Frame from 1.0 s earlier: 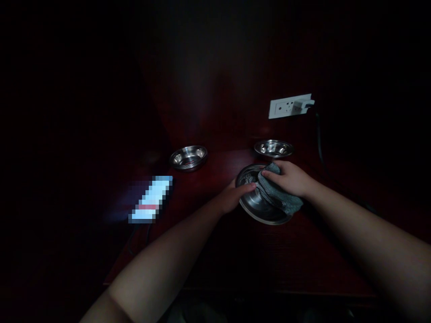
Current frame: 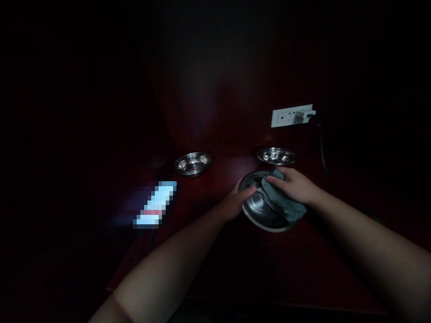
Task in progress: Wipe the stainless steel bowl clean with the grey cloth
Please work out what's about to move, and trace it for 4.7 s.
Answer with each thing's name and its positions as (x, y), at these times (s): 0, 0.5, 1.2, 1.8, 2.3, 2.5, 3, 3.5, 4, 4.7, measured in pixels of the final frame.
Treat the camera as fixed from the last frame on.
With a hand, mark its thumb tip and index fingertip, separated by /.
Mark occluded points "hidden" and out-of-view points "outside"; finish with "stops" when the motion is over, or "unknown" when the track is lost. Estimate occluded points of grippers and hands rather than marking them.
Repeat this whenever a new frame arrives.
stainless steel bowl: (268, 202) (260, 185) (254, 179) (264, 188) (266, 172) (266, 177) (262, 177) (268, 191) (267, 192) (270, 187)
grey cloth: (283, 197) (277, 189) (283, 181) (304, 195) (298, 185) (301, 185) (287, 185) (279, 186) (280, 186) (289, 192)
left hand: (258, 186)/(258, 177) (256, 188)/(256, 182) (245, 182)/(251, 184) (250, 181)/(255, 182) (251, 180)/(239, 165) (269, 208)/(259, 175) (262, 192)/(265, 197) (269, 196)/(268, 198) (280, 203)/(269, 199) (282, 208)/(271, 203)
right hand: (266, 177)/(268, 181) (270, 169)/(269, 174) (291, 154)/(279, 160) (281, 161)/(265, 161) (285, 161)/(277, 162) (287, 160)/(279, 163) (277, 163)/(276, 168) (272, 173)/(281, 161) (275, 170)/(280, 166) (281, 159)/(277, 163)

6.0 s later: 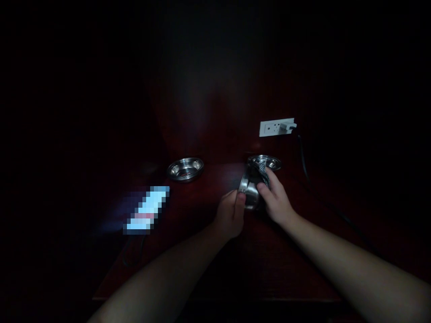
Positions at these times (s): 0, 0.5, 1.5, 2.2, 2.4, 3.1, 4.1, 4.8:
stainless steel bowl: (251, 191) (241, 196) (259, 189) (255, 190) (254, 191) (258, 192) (250, 190) (251, 193)
grey cloth: (257, 174) (244, 192) (264, 172) (270, 170) (265, 174) (272, 169) (257, 177) (256, 177)
left hand: (243, 193)/(252, 203) (229, 179)/(239, 185) (263, 209)/(270, 201) (265, 213)/(268, 208) (263, 212)/(269, 203) (271, 233)/(277, 204) (259, 211)/(269, 193) (269, 231)/(271, 198)
right hand: (257, 183)/(254, 165) (240, 218)/(233, 183) (262, 174)/(259, 177) (272, 174)/(256, 170) (266, 186)/(253, 164) (279, 175)/(258, 175) (264, 191)/(243, 172) (266, 197)/(245, 174)

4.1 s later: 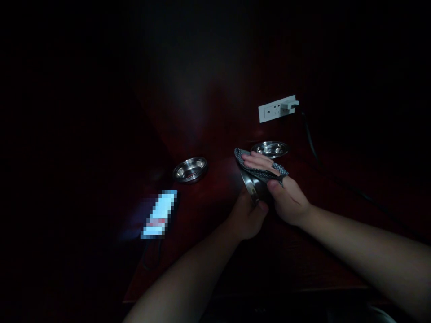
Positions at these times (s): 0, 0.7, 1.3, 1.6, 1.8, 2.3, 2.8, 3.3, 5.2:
stainless steel bowl: (255, 182) (256, 186) (257, 186) (250, 181) (245, 180) (238, 172) (254, 172) (258, 178) (248, 186)
grey cloth: (259, 168) (258, 169) (269, 156) (266, 161) (262, 164) (261, 172) (269, 165) (266, 159) (263, 177)
left hand: (266, 204)/(277, 182) (281, 222)/(279, 187) (283, 234)/(283, 188) (277, 235)/(271, 177) (270, 226)/(264, 174) (260, 201)/(257, 167) (259, 194)/(267, 193) (258, 191)/(263, 200) unknown
right hand: (268, 182)/(244, 165) (271, 188)/(246, 167) (272, 155)/(256, 165) (263, 160)/(246, 171) (261, 165)/(242, 175) (259, 177)/(244, 169) (269, 161)/(253, 162) (265, 163)/(255, 161) (257, 173)/(253, 158)

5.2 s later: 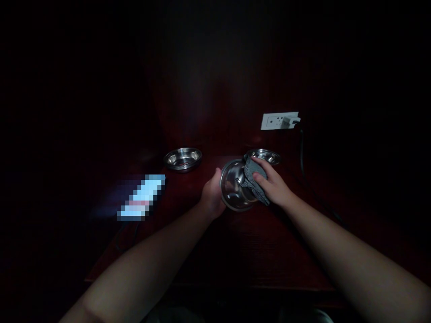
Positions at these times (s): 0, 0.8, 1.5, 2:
right hand: (251, 174)/(249, 160) (249, 184)/(245, 167) (250, 172)/(248, 166) (247, 182)/(246, 168)

